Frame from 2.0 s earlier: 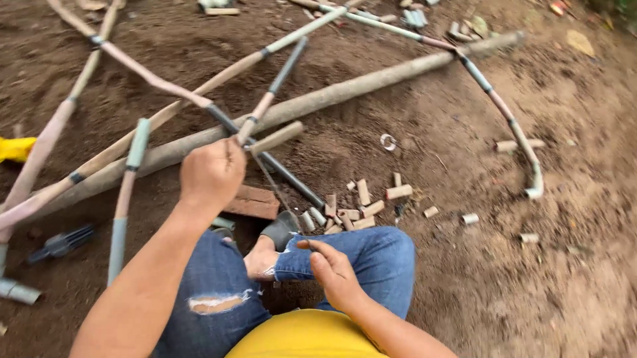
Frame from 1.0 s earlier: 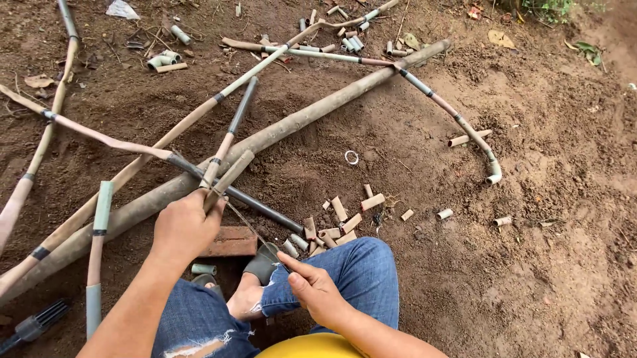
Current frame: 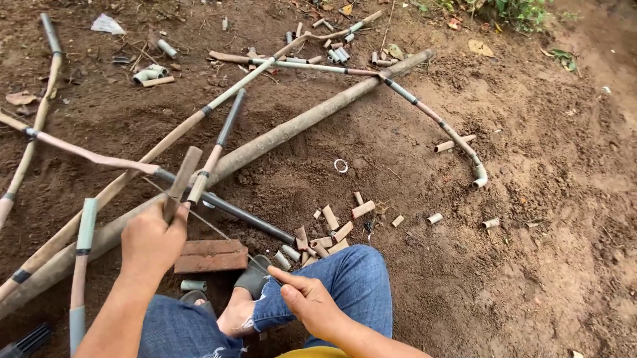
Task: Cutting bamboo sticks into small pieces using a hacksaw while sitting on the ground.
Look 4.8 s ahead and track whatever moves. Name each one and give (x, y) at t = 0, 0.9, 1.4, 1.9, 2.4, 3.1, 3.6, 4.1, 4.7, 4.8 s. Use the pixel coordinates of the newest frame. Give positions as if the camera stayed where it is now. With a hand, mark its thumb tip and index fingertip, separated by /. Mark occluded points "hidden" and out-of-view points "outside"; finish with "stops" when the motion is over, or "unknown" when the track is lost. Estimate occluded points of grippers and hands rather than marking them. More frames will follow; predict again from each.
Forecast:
short bamboo stick: (180, 184) (205, 191) (245, 216) (224, 202) (233, 211) (221, 200) (260, 228) (236, 208) (253, 219) (221, 199)
hacksaw blade: (211, 226) (230, 235) (228, 214) (232, 236) (216, 219) (228, 227) (228, 209) (231, 223) (238, 229) (224, 229)
left hand: (182, 208)/(177, 214) (199, 211)/(184, 220) (225, 230)/(219, 232) (216, 224)/(208, 227) (222, 229)/(209, 236) (218, 218)/(210, 235) (247, 244)/(239, 250) (225, 232)/(231, 241) (233, 233)/(234, 239) (223, 224)/(221, 236)
right hand: (283, 286)/(269, 269) (283, 291)/(270, 273) (279, 274)/(268, 254) (270, 281)/(259, 258) (273, 285)/(260, 264) (287, 287)/(273, 269) (279, 273)/(267, 253) (282, 282)/(269, 263) (284, 286)/(270, 266) (287, 294)/(273, 273)

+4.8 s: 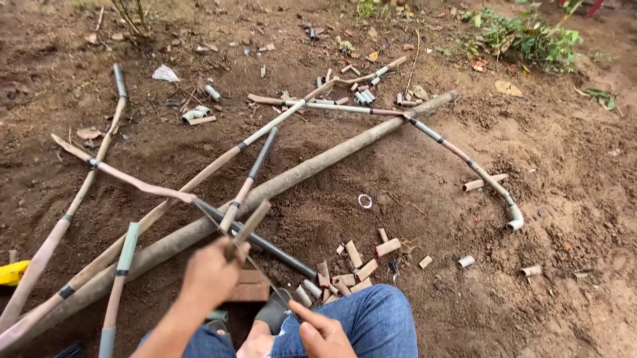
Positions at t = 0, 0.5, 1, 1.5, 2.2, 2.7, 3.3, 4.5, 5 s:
short bamboo stick: (247, 230) (250, 236) (282, 264) (275, 254) (266, 240) (222, 219) (239, 222) (228, 222) (227, 222)
hacksaw blade: (248, 259) (256, 269) (263, 251) (249, 234) (263, 259) (272, 247) (269, 258) (264, 265) (264, 277)
left hand: (247, 254)/(245, 265) (251, 262)/(239, 279) (269, 279)/(264, 282) (261, 268)/(261, 279) (253, 260)/(250, 254) (220, 238)/(215, 230) (223, 239)/(232, 238) (217, 251)/(224, 245) (225, 254)/(233, 253)
right hand: (305, 328)/(292, 306) (303, 320)/(289, 302) (300, 308)/(289, 288) (291, 304)/(286, 276) (292, 309)/(284, 283) (315, 319)/(305, 293) (317, 324)/(306, 302) (319, 328)/(305, 308) (317, 331)/(303, 312)

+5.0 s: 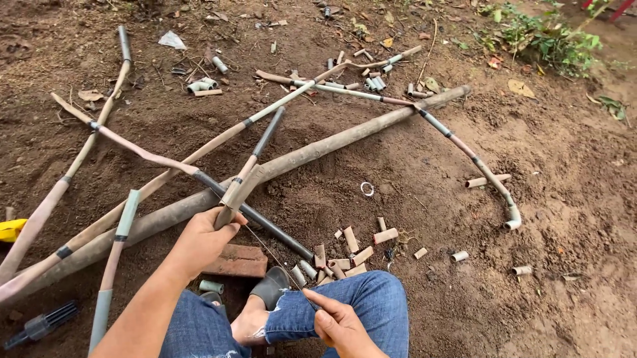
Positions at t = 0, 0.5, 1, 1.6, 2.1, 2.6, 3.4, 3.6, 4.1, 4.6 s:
short bamboo stick: (239, 196) (240, 194) (236, 188) (235, 190) (228, 188) (244, 211) (288, 245) (300, 263) (300, 262) (305, 265)
hacksaw blade: (270, 254) (262, 243) (289, 235) (293, 230) (315, 216) (322, 209) (297, 219) (286, 217) (287, 218) (276, 218)
left hand: (234, 227)/(243, 227) (239, 225)/(246, 220) (224, 203)/(240, 210) (223, 208)/(234, 204) (217, 207)/(227, 214) (229, 231)/(234, 238) (270, 253)/(259, 256) (282, 269)/(271, 266) (282, 271)/(271, 268) (289, 276)/(286, 269)
right hand: (318, 312)/(305, 292) (318, 312)/(306, 289) (326, 308)/(316, 285) (331, 312)/(325, 284) (335, 306)/(332, 277) (336, 300)/(339, 268) (322, 307)/(319, 274) (316, 310)/(312, 278) (316, 314)/(311, 282) (304, 304)/(299, 275)

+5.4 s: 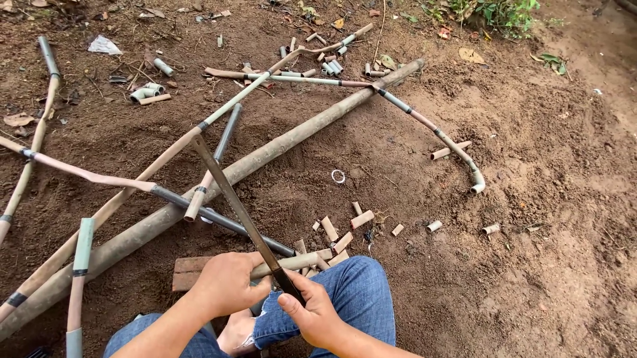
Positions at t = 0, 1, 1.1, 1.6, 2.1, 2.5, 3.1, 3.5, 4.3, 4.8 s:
short bamboo stick: (289, 265) (279, 262) (278, 260) (246, 216) (223, 211) (207, 204) (193, 220) (202, 213) (220, 210) (218, 214)
hacksaw blade: (245, 219) (250, 208) (248, 209) (237, 214) (236, 239) (232, 239) (209, 246) (226, 261) (237, 236) (235, 238)
left hand: (265, 281)/(263, 274) (266, 275)/(258, 274) (265, 272)/(259, 275) (236, 232)/(249, 240) (213, 240)/(221, 229) (202, 230)/(201, 234) (195, 245)/(186, 249) (196, 238)/(194, 236) (204, 228)/(208, 231) (206, 233)/(200, 230)
right hand: (280, 298)/(272, 274) (281, 289)/(276, 265) (280, 289)/(276, 263) (283, 286)/(275, 252) (278, 294)/(264, 263) (284, 300)/(269, 269) (275, 322)/(261, 287) (283, 318)/(270, 288) (287, 310)/(279, 278) (286, 311)/(277, 277)

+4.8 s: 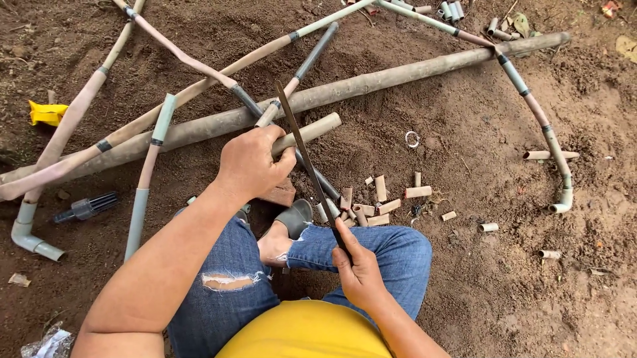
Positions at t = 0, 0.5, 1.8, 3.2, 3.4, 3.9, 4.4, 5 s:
short bamboo stick: (303, 135) (303, 133) (307, 139) (316, 143) (309, 137) (304, 133) stops
hacksaw blade: (308, 165) (309, 160) (308, 157) (312, 150) (312, 162) (314, 169) (307, 160) (309, 171)
left hand: (286, 150)/(280, 144) (285, 148)/(278, 146) (290, 154)/(284, 149) (295, 155)/(289, 163) (291, 153)/(286, 157) (285, 148)/(278, 154) stops
right hand: (334, 253)/(337, 220) (340, 249)/(341, 217) (339, 245)/(340, 214) (340, 243)/(342, 213) (343, 245)/(344, 215) (344, 245)/(342, 213) (344, 246)/(340, 215) (344, 254)/(342, 226)

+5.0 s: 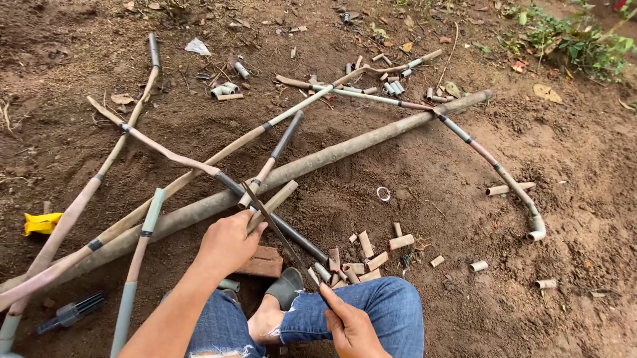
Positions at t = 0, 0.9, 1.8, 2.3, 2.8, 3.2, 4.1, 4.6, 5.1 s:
short bamboo stick: (271, 206) (269, 205) (307, 238) (277, 206) (269, 199) (288, 216) stops
hacksaw blade: (284, 240) (289, 246) (298, 234) (304, 220) (306, 214) (285, 218) (281, 227) (283, 234) (288, 237)
left hand: (260, 225)/(253, 228) (263, 228)/(259, 235) (292, 252)/(285, 260) (263, 219)/(273, 227) (260, 219)/(264, 211) (271, 228)/(277, 230) (267, 224)/(272, 233) (271, 234)/(279, 245) (272, 240)/(265, 252)
right hand: (329, 315)/(322, 286) (335, 316)/(326, 289) (334, 313)/(330, 282) (334, 310)/(334, 275) (338, 300)/(334, 270) (331, 299)/(322, 275) (334, 307)/(325, 284) stops

